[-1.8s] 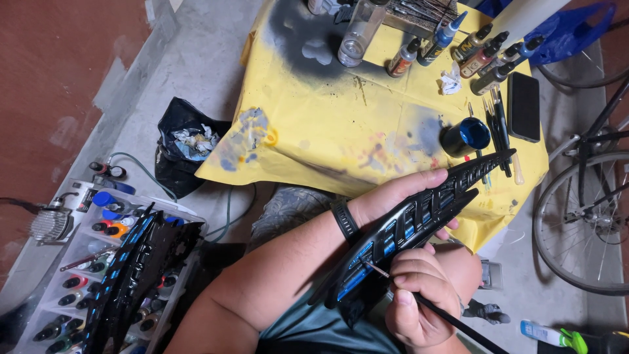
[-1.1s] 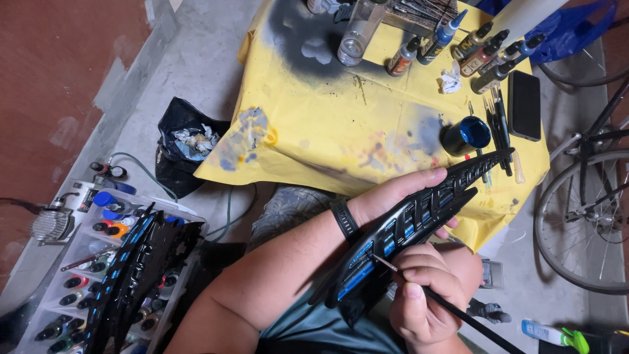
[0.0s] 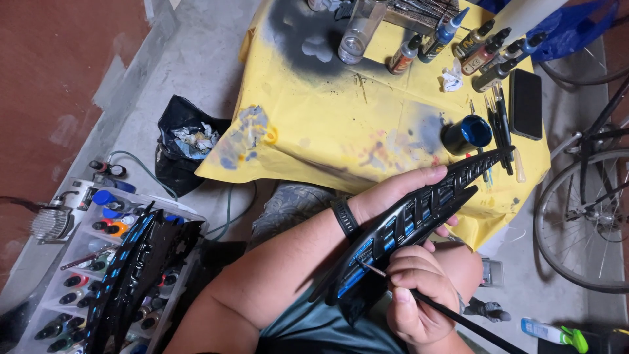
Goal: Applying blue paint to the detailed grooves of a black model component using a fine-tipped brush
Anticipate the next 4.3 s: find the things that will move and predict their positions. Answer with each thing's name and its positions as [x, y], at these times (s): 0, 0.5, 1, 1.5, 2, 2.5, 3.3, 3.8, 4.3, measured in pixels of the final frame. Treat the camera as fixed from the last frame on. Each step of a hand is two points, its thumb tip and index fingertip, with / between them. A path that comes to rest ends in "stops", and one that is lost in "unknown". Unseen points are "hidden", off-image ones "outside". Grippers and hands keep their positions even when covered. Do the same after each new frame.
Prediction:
fine-tipped black paintbrush: [438, 308] [447, 306] [440, 311] [470, 302] [495, 301] [504, 304] [490, 300] stops
left hand: [443, 169]/[461, 202] [442, 170]/[459, 203] [443, 170]/[461, 205] [441, 170]/[460, 200] [445, 173]/[458, 207] [452, 172]/[450, 210] stops
right hand: [401, 289]/[398, 280] [411, 284]/[406, 275] [400, 287]/[398, 279] [434, 285]/[425, 276] [453, 270]/[447, 264] [476, 285]/[468, 271] [465, 281]/[459, 270] [462, 279]/[456, 268] [459, 279]/[454, 268]

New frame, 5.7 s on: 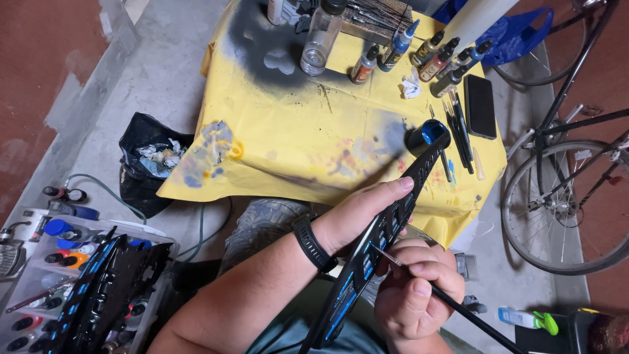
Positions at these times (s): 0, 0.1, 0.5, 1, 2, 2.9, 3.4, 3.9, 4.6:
black wing-shaped model part: [375, 243] [375, 243] [375, 243] [375, 243] [376, 243] [373, 240] [349, 225] [347, 216] [332, 142]
fine-tipped black paintbrush: [448, 300] [448, 300] [446, 301] [446, 303] [457, 301] [462, 293] [506, 266] [515, 259] [479, 139]
left hand: [409, 180]/[410, 215] [409, 180]/[410, 216] [410, 180]/[410, 216] [410, 179]/[409, 216] [410, 180]/[411, 215] [404, 174]/[412, 206] [349, 166]/[403, 182] [333, 174]/[393, 195] [314, 113]/[362, 145]
right hand: [422, 280]/[415, 271] [422, 282]/[415, 271] [420, 285]/[412, 276] [421, 286]/[413, 277] [425, 284]/[414, 274] [432, 283]/[419, 274] [495, 262]/[493, 247] [501, 248]/[492, 237] [468, 134]/[464, 135]

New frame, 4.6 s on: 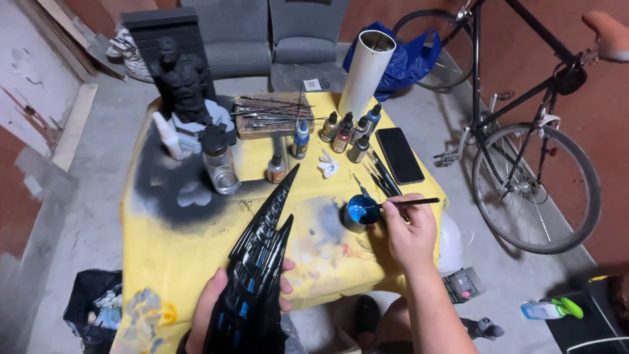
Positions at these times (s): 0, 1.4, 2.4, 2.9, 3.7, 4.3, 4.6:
black wing-shaped model part: [253, 283] [250, 283] [299, 308] [291, 320] [272, 308] [275, 304] [279, 301]
fine-tipped black paintbrush: [401, 204] [402, 213] [375, 317] [376, 334] [437, 230] [434, 230] [445, 246]
left hand: [222, 268]/[288, 266] [230, 275]/[282, 270] [278, 278]/[327, 281] [272, 290]/[325, 286] [241, 284]/[301, 270] [250, 277]/[301, 263] [256, 275]/[308, 268]
right hand: [389, 203]/[387, 204] [384, 210]/[389, 213] [352, 325]/[345, 315] [346, 338]/[341, 324] [415, 221]/[408, 222] [412, 222]/[408, 223] [424, 234]/[424, 236]

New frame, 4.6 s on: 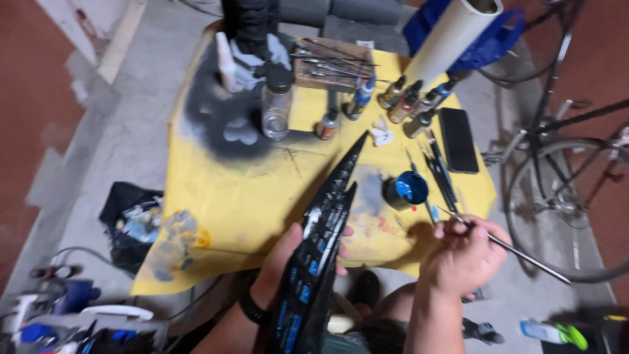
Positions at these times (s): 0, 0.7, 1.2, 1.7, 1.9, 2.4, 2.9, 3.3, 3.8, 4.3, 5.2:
black wing-shaped model part: [313, 255] [328, 269] [327, 276] [330, 279] [329, 279] [330, 281] [331, 281] [329, 281] stops
fine-tipped black paintbrush: [501, 243] [378, 312] [379, 314] [383, 313] [378, 316] [375, 320] stops
left hand: [298, 224]/[347, 231] [314, 238]/[363, 246] [318, 248]/[351, 237] [326, 245]/[352, 235] [327, 246]/[351, 232] [329, 248]/[358, 229] [327, 249]/[353, 236] [325, 249]/[356, 228] stops
right hand: [479, 226]/[481, 228] [361, 304]/[371, 301] [367, 309]/[373, 302] [366, 308]/[376, 301] [357, 309]/[369, 305] [354, 312]/[369, 309] [350, 313]/[364, 304] [351, 312]/[365, 304] [352, 308]/[365, 302] [356, 307]/[364, 303] [352, 311]/[364, 304]

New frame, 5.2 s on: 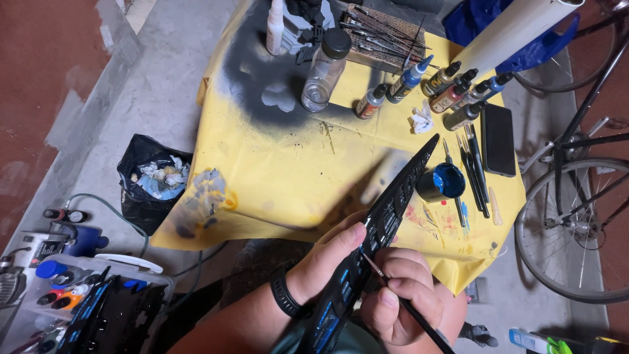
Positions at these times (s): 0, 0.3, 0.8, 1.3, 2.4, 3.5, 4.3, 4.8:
left hand: [364, 226]/[398, 212] [363, 227]/[398, 211] [361, 228]/[386, 216] stops
right hand: [389, 293]/[400, 288] [390, 291]/[398, 290] [386, 294]/[399, 290] [387, 294]/[396, 290] [400, 301]/[407, 295] [389, 292]/[400, 295] [391, 299]/[398, 297] [388, 298]/[397, 295]

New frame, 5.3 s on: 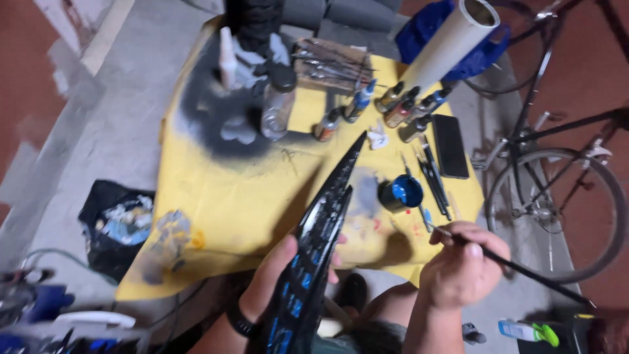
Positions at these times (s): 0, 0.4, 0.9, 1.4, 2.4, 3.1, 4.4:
black wing-shaped model part: [310, 263] [315, 232] [317, 206] [311, 213] [348, 280] [341, 282] [327, 254]
fine-tipped black paintbrush: [508, 264] [464, 207] [443, 196] [463, 206] [459, 346] outside outside
left hand: [293, 238]/[339, 238] [292, 224]/[336, 220] [301, 211]/[341, 209] [288, 254]/[336, 239] [320, 262]/[392, 258] [319, 262]/[384, 265] [298, 273]/[360, 239]
right hand: [472, 246]/[469, 239] [442, 199]/[435, 197] [426, 190]/[427, 187] [441, 195]/[441, 197] [418, 335]/[413, 321] [394, 337]/[383, 326] outside/[353, 338]

